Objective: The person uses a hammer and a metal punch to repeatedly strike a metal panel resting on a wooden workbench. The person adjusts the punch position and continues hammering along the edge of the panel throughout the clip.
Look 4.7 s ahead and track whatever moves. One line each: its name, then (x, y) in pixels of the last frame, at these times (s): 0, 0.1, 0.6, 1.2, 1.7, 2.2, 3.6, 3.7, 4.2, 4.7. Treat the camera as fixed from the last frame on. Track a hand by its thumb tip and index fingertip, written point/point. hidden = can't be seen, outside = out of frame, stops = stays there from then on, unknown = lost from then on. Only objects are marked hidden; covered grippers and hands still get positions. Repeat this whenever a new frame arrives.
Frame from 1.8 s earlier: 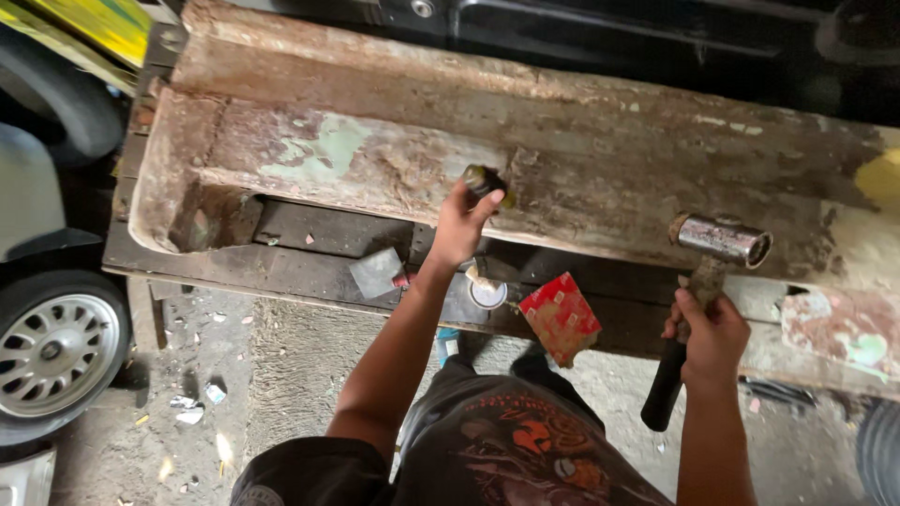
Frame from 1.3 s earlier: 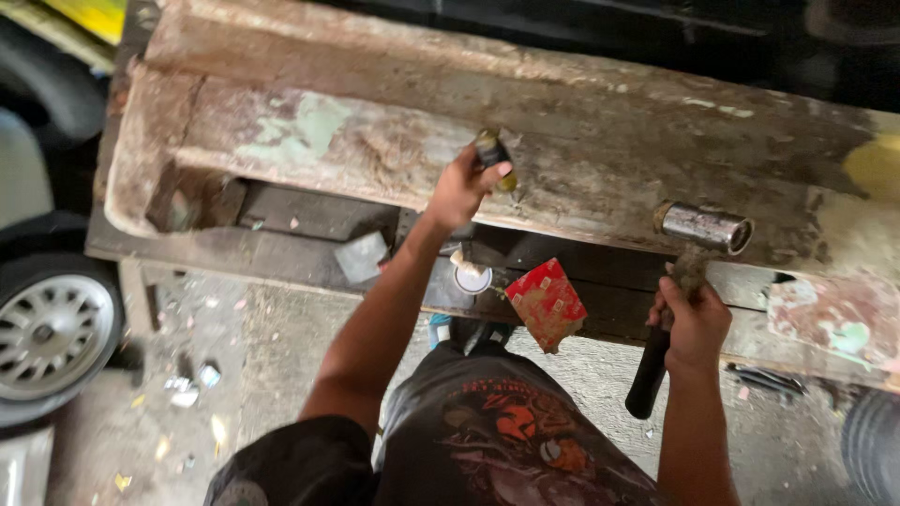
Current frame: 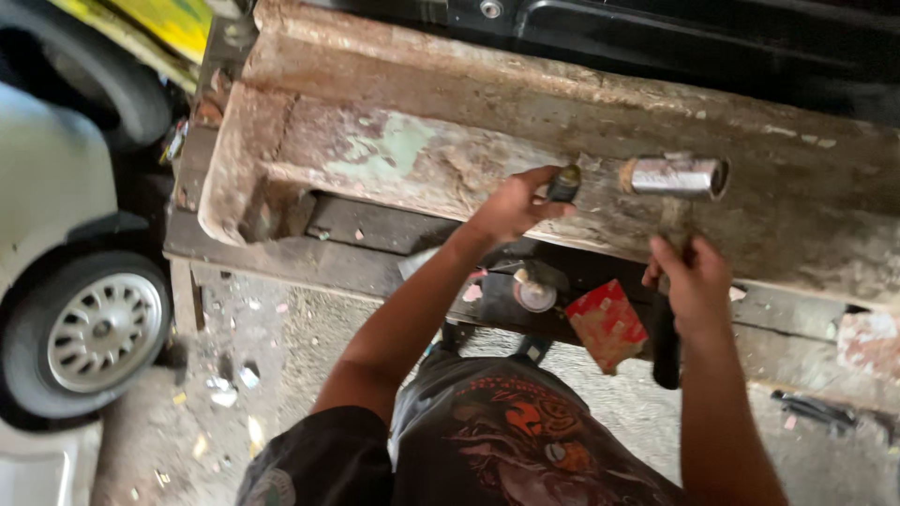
steel-headed hammer with black grip: (675, 239) (668, 232) (704, 159) (674, 161) (699, 157) (699, 149) (690, 152) (694, 157) (695, 155) (702, 139)
metal punch with black and yellow handle: (561, 191) (565, 192) (561, 177) (558, 192) (556, 166) (562, 173) (552, 168) stops
left hand: (573, 211)/(564, 170) (578, 215)/(577, 170) (573, 191)/(566, 165) (574, 204)/(572, 176) (568, 177)/(563, 145) (571, 189)/(568, 155) (562, 179)/(559, 155) (564, 177)/(560, 153) (562, 181)/(559, 159) (560, 174)/(557, 151)
right hand: (657, 244)/(660, 249) (646, 231)/(649, 240) (673, 165)/(690, 108) (644, 175)/(649, 126) (678, 156)/(679, 107) (677, 151)/(696, 102) (669, 145)/(674, 101) (672, 153)/(679, 110) (675, 152)/(678, 110) (681, 131)/(685, 88)

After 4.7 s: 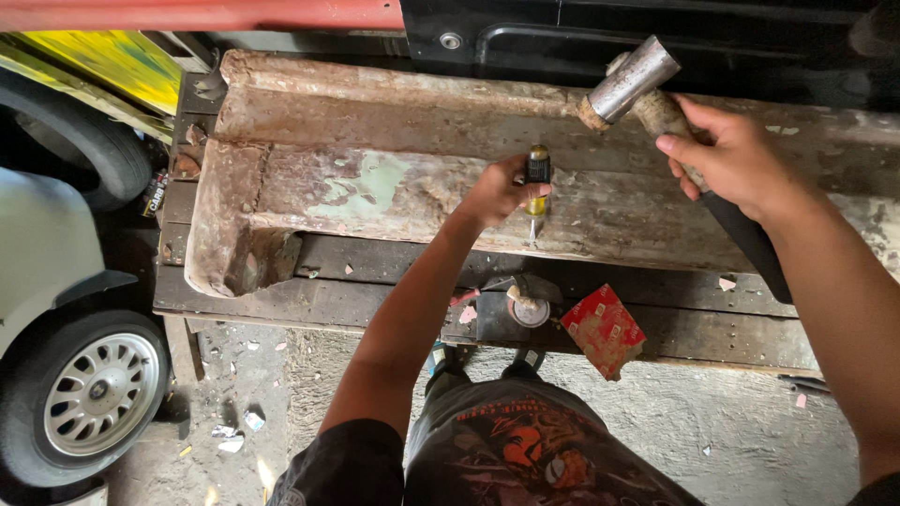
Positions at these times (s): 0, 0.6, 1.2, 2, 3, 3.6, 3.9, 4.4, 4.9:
steel-headed hammer with black grip: (683, 149) (669, 128) (678, 118) (678, 136) (647, 175) (714, 164) (721, 235) (756, 287) (754, 288)
metal punch with black and yellow handle: (537, 183) (542, 185) (543, 181) (543, 203) (544, 219) (549, 192) (570, 206) (584, 208) (597, 200)
left hand: (549, 191)/(543, 168) (558, 188)/(549, 170) (553, 191)/(545, 172) (554, 214)/(552, 184) (556, 228)/(553, 195) (559, 207)/(557, 177) (582, 224)/(575, 191) (594, 222)/(586, 190) (607, 213)/(595, 179)
right hand: (663, 144)/(661, 101) (648, 124)/(649, 75) (654, 115)/(647, 70) (657, 135)/(648, 92) (624, 187)/(627, 140) (696, 165)/(692, 117) (709, 230)/(705, 196) (750, 286)/(751, 254) (746, 287)/(745, 252)

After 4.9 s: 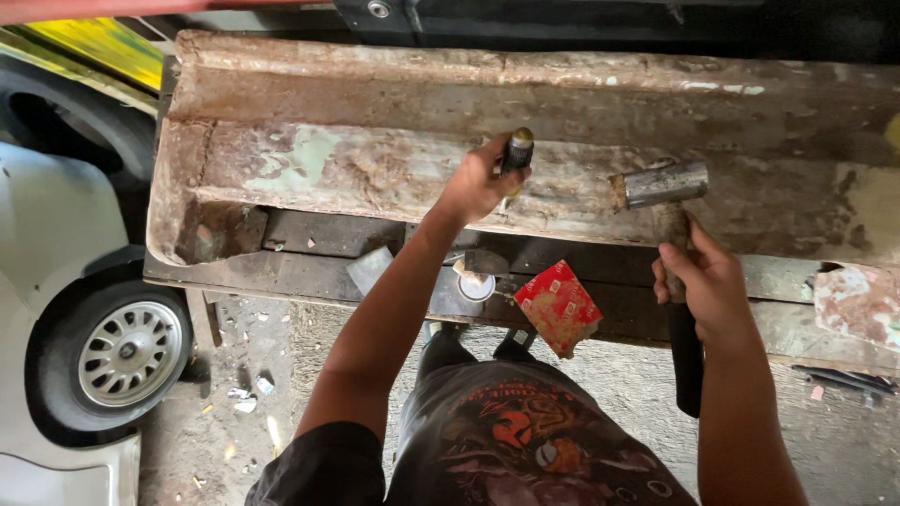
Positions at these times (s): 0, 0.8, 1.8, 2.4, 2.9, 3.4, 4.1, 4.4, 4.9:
steel-headed hammer with black grip: (674, 250) (624, 101) (629, 141) (600, 97) (636, 90) (618, 108) (654, 113) (638, 151) (633, 148)
left hand: (525, 175)/(516, 141) (515, 165)/(510, 142) (518, 168)/(514, 139) (523, 169)/(521, 137) (522, 166)/(518, 139) (523, 170)/(517, 140) (517, 179)/(516, 145) (515, 178)/(516, 146) (534, 175)/(538, 143)
right hand: (663, 249)/(669, 213) (610, 93)/(606, 72) (610, 135)/(607, 112) (573, 112)/(577, 61) (612, 81)/(609, 30) (597, 107)/(603, 56) (636, 117)/(636, 76) (622, 144)/(625, 111) (612, 144)/(613, 107)

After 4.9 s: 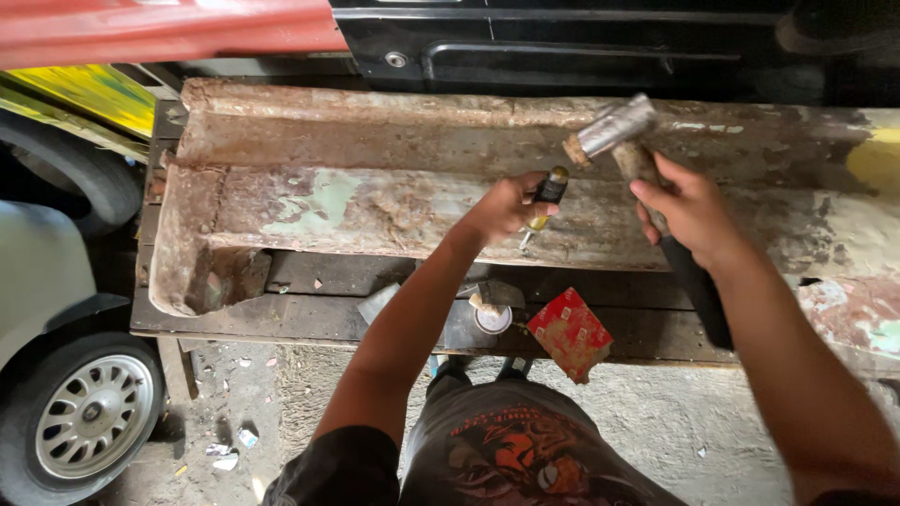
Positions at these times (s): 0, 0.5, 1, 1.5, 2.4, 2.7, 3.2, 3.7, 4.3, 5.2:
steel-headed hammer with black grip: (651, 191) (652, 200) (676, 196) (598, 253) (507, 251) (489, 261) (504, 263) (511, 259) (485, 260) (441, 243)
metal punch with black and yellow handle: (546, 201) (530, 223) (509, 197) (406, 220) (320, 223) (319, 223) (308, 219) (311, 221) (315, 215) (321, 212)
left hand: (553, 214)/(552, 184) (541, 230)/(544, 200) (517, 210)/(518, 185) (427, 227)/(414, 201) (332, 234)/(318, 206) (334, 236)/(317, 204) (322, 227)/(311, 201) (320, 231)/(301, 185) (325, 229)/(326, 188) (328, 229)/(335, 186)
right hand: (633, 188)/(629, 153) (633, 202)/(640, 163) (665, 190)/(660, 170) (587, 250)/(585, 232) (504, 254)/(508, 244) (487, 259)/(486, 250) (506, 261)/(503, 261) (506, 259)/(505, 263) (484, 267)/(483, 276) (443, 254)/(440, 260)

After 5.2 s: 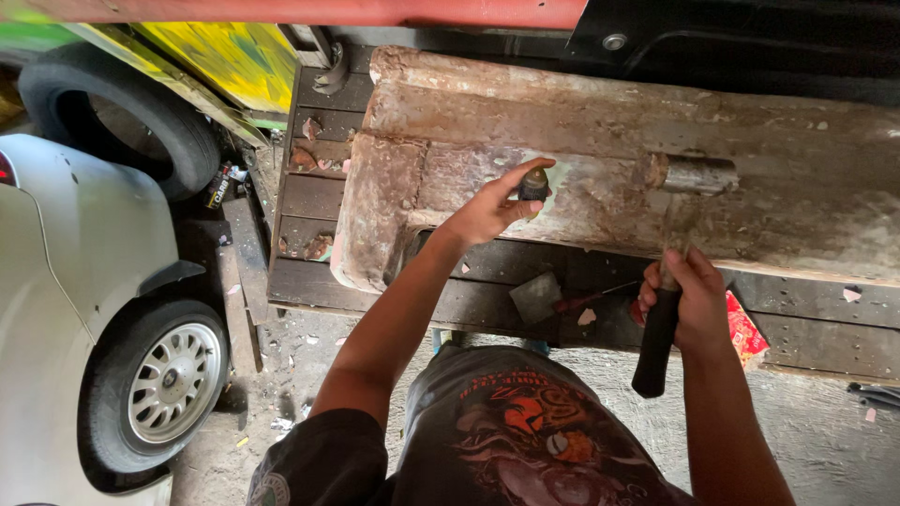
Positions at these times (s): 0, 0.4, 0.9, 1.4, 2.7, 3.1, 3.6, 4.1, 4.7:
steel-headed hammer with black grip: (674, 242) (664, 220) (725, 159) (722, 173) (682, 195) (677, 203) (681, 206) (658, 203) (676, 201)
metal punch with black and yellow handle: (533, 190) (542, 194) (553, 198) (554, 195) (551, 205) (557, 202) (553, 199) (545, 215) (532, 192)
left hand: (542, 209)/(552, 164) (548, 215)/(550, 171) (561, 215)/(570, 180) (560, 211)/(567, 174) (550, 223)/(559, 187) (560, 217)/(573, 183) (558, 215)/(569, 178) (554, 229)/(566, 193) (539, 208)/(540, 170)
right hand: (674, 253)/(666, 259) (645, 232)/(643, 224) (697, 177)/(725, 101) (704, 182)/(725, 119) (665, 197)/(678, 147) (665, 203)/(679, 159) (669, 207)/(685, 163) (635, 208)/(641, 144) (662, 205)/(679, 155)

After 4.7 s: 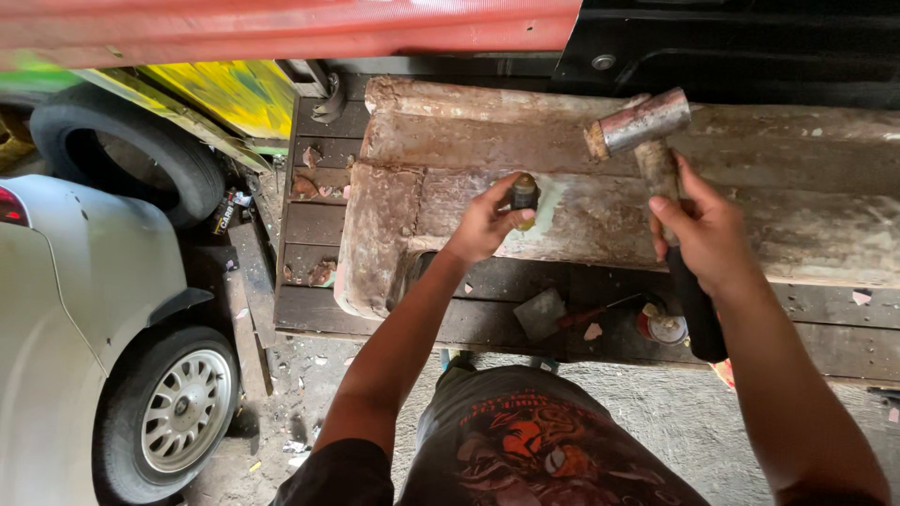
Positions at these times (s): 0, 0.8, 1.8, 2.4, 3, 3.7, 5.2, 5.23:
steel-headed hammer with black grip: (667, 197) (664, 223) (633, 227) (635, 183) (675, 163) (671, 168) (683, 160) (683, 155)
metal punch with black and yellow handle: (523, 200) (494, 170) (505, 200) (527, 202) (524, 201) (523, 202) (522, 196) (520, 191)
left hand: (532, 214)/(529, 177) (500, 181)/(493, 145) (517, 215)/(507, 176) (531, 218)/(530, 178) (531, 219)/(529, 179) (532, 219)/(532, 179) (528, 214)/(526, 178) (529, 211)/(526, 177)
right hand: (653, 203)/(664, 151) (651, 225)/(663, 180) (624, 230)/(634, 185) (613, 195)/(620, 129) (660, 169)/(674, 107) (658, 177)/(676, 119) (665, 168)/(676, 99) (664, 170)/(676, 102)

